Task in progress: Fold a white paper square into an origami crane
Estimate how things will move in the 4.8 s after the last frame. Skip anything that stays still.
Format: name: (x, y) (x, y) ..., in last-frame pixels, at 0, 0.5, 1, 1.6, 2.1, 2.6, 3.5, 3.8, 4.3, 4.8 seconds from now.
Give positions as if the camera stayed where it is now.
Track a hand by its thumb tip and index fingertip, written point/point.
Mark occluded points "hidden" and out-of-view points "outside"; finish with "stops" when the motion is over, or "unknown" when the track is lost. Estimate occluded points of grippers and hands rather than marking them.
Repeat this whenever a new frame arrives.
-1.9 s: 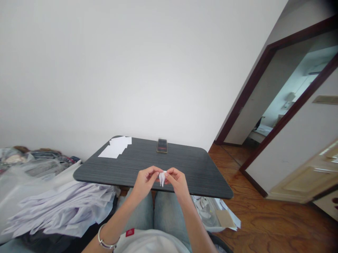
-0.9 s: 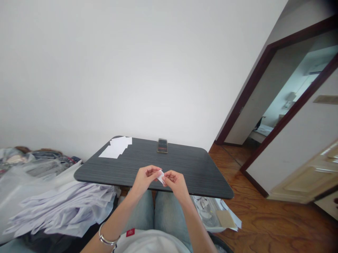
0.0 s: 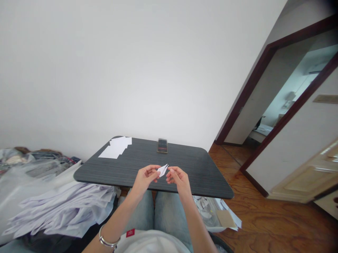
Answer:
left hand: (162, 173)/(161, 168) (163, 173)/(162, 170) (163, 172)/(163, 170) (163, 173)/(163, 171) (164, 177)/(165, 174) (162, 175)/(164, 176) (163, 178)/(163, 179) (163, 177)/(163, 178) (164, 177)/(163, 173) (164, 177)/(163, 174)
right hand: (171, 170)/(168, 170) (166, 173)/(165, 174) (165, 174)/(165, 173) (165, 174)/(165, 173) (167, 174)/(165, 176) (167, 175)/(165, 176) (166, 177)/(166, 179) (166, 177)/(166, 178) stops

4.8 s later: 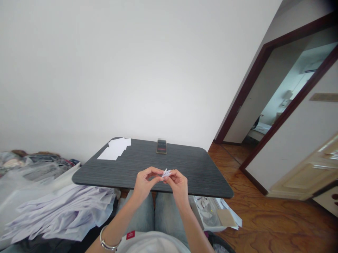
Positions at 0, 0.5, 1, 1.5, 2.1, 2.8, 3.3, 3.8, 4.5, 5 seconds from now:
white folded paper crane: (166, 174) (166, 175) (165, 175) (164, 174) (162, 176) (162, 176) (162, 177) (162, 177) (162, 179) (161, 180)
left hand: (163, 178)/(162, 175) (163, 178)/(161, 175) (161, 178)/(160, 175) (162, 174)/(162, 177) (161, 173)/(160, 176) (161, 172)/(160, 171) (160, 172)/(159, 172) (160, 171)/(159, 172) (159, 174)/(160, 173) (158, 177)/(160, 176)
right hand: (164, 177)/(166, 177) (165, 178)/(169, 180) (165, 179)/(168, 182) (166, 177)/(166, 178) (164, 179)/(165, 180) (164, 179)/(164, 180) (163, 179)/(164, 180) (163, 180)/(166, 176) (162, 182)/(165, 178) (161, 183)/(164, 179)

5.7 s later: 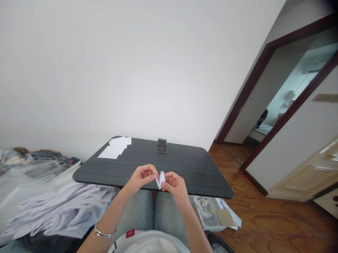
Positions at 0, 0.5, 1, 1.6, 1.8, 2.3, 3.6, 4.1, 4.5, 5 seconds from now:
right hand: (161, 183)/(163, 178) (166, 176)/(162, 176) (164, 179)/(161, 179) stops

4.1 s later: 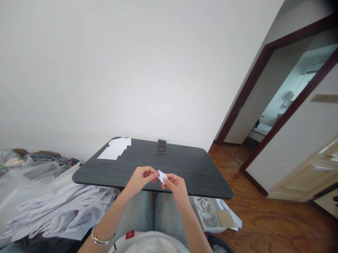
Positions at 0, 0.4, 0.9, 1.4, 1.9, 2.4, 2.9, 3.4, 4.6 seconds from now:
right hand: (163, 179)/(161, 176) (164, 178)/(162, 175) (163, 179)/(161, 175) (164, 178)/(162, 174) (164, 178)/(162, 174) (164, 178)/(162, 174) (168, 176)/(163, 176) (166, 178)/(163, 176) (167, 179)/(169, 181)

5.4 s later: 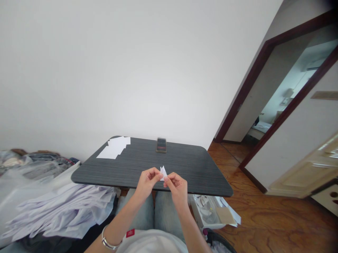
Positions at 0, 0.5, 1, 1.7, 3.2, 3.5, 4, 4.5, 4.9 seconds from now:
white folded paper crane: (163, 174) (162, 173) (165, 177) (164, 177) (164, 184) (163, 183) (163, 183) (162, 181) (162, 179)
left hand: (165, 174)/(161, 179) (164, 175)/(163, 176) (164, 178)/(167, 179) (164, 178)/(168, 177) (165, 183)/(165, 189) (164, 180)/(166, 183) (164, 180)/(165, 184) (164, 179)/(165, 182) (164, 181)/(162, 179)
right hand: (165, 178)/(165, 181) (170, 174)/(169, 174) (169, 176)/(168, 173) (168, 177)/(167, 177) (166, 183)/(167, 182) stops

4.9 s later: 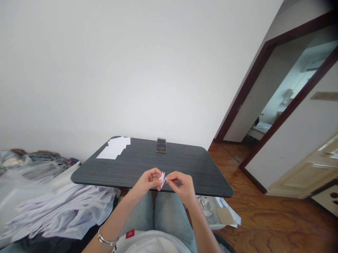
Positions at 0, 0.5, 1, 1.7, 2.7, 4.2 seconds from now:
right hand: (168, 180)/(166, 183) (168, 179)/(168, 183) (167, 178)/(166, 178) (168, 180)/(167, 182) (169, 183)/(167, 183) (171, 182)/(175, 179)

